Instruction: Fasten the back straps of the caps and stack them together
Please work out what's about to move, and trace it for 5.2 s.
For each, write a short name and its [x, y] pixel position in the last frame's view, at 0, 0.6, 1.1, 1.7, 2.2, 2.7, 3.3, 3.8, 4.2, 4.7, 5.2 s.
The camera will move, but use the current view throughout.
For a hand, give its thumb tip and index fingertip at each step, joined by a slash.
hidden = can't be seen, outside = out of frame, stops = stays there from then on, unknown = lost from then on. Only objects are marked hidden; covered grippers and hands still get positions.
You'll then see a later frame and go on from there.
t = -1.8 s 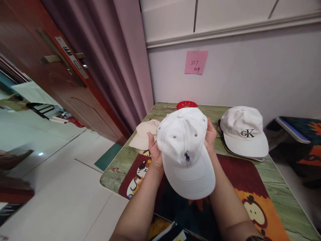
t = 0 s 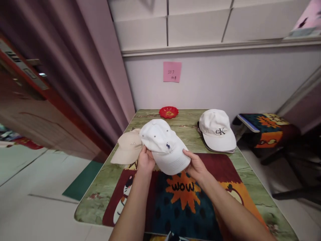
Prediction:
white cap with navy polo logo: [165, 145] [216, 125] [217, 125] [214, 125] [215, 128] stops
beige baseball cap: [127, 147] [127, 147] [127, 147] [127, 147] [134, 146] [136, 147] [164, 135] [162, 147] [159, 149] stops
left hand: [147, 143]/[152, 138] [166, 155]/[168, 157] [166, 155]/[168, 157] [165, 158]/[167, 159] [124, 135]/[116, 136] unknown
right hand: [182, 149]/[180, 145] [231, 133]/[231, 131] [232, 134]/[244, 133] [206, 135]/[231, 126] [159, 147]/[162, 144] [152, 139]/[148, 143] [175, 131]/[177, 127] [175, 136]/[172, 138] [159, 141]/[161, 142] [159, 138]/[161, 141] [166, 137]/[166, 142]

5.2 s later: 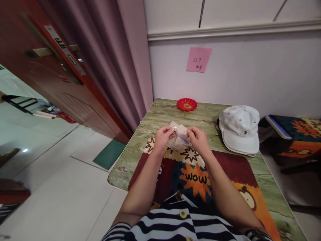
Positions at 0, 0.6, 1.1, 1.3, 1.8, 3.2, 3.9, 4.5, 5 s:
beige baseball cap: [178, 137] [179, 137] [185, 137] [184, 138] [178, 137] stops
left hand: [176, 128]/[173, 130] [177, 130]/[175, 132] [186, 137]/[186, 135] [182, 132]/[181, 134] [176, 131]/[175, 132] [178, 132]/[176, 134] [179, 132]/[177, 131] [182, 138]/[177, 132] [181, 137]/[180, 135]
right hand: [187, 130]/[186, 135] [184, 131]/[184, 135] [192, 128]/[192, 133] [191, 129]/[190, 134] [184, 132]/[183, 134] stops

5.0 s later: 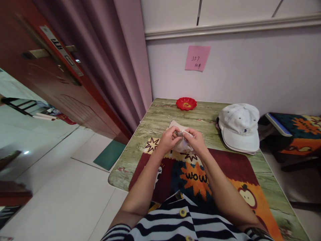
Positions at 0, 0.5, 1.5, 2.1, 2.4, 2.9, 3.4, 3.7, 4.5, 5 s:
left hand: [181, 137]/[179, 134] [178, 134]/[177, 130] [180, 136]/[178, 130] [181, 139]/[180, 133] [181, 139]/[180, 133] [181, 140]/[181, 134] [180, 139]/[181, 134] [181, 139]/[180, 134] [178, 137]/[178, 135] [174, 139]/[174, 139]
right hand: [182, 133]/[183, 136] [183, 131]/[184, 136] [183, 133]/[184, 136] [183, 136]/[184, 138] [185, 133]/[183, 135] [183, 135]/[184, 138] [185, 136]/[186, 139] [184, 135]/[183, 138] [184, 137]/[185, 140] [186, 140]/[186, 146]

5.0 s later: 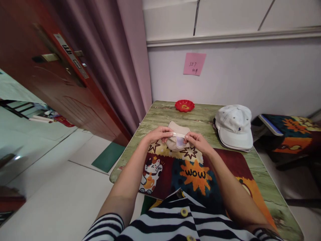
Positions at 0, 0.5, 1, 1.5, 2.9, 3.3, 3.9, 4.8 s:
beige baseball cap: [177, 137] [175, 140] [174, 139] [175, 139] [186, 147] [228, 111] [238, 120] [238, 118]
left hand: [174, 136]/[174, 137] [171, 135]/[169, 138] [167, 136]/[166, 138] [166, 141]/[167, 137] [172, 132]/[179, 130] [189, 149]/[186, 155] [187, 148]/[185, 152] [188, 148]/[186, 152]
right hand: [185, 137]/[186, 143] [183, 137]/[183, 140] [185, 140]/[184, 141] [187, 145]/[186, 143] [202, 156]/[197, 148] [244, 124]/[240, 116] [251, 132]/[251, 131] [245, 115]/[264, 113]

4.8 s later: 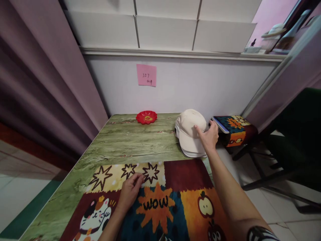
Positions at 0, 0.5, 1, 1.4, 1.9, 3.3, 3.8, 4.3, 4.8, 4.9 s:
beige baseball cap: [192, 130] [191, 133] [191, 134] [190, 135] [190, 134] [191, 138] stops
left hand: [145, 177]/[144, 181] [143, 177]/[144, 182] [143, 179]/[143, 184] [141, 181]/[142, 185] [141, 181]/[142, 185] [142, 182]/[143, 186] [143, 172]/[146, 166] [131, 163]/[122, 138] [133, 165]/[127, 143] [136, 173]/[138, 159]
right hand: [196, 126]/[211, 121] [194, 123]/[197, 122] [184, 121]/[198, 117] [188, 123]/[194, 116] [189, 123]/[192, 116] [187, 150]/[197, 142] [149, 168]/[149, 152] [158, 156]/[153, 133] [155, 157]/[158, 134] [161, 157]/[168, 140]

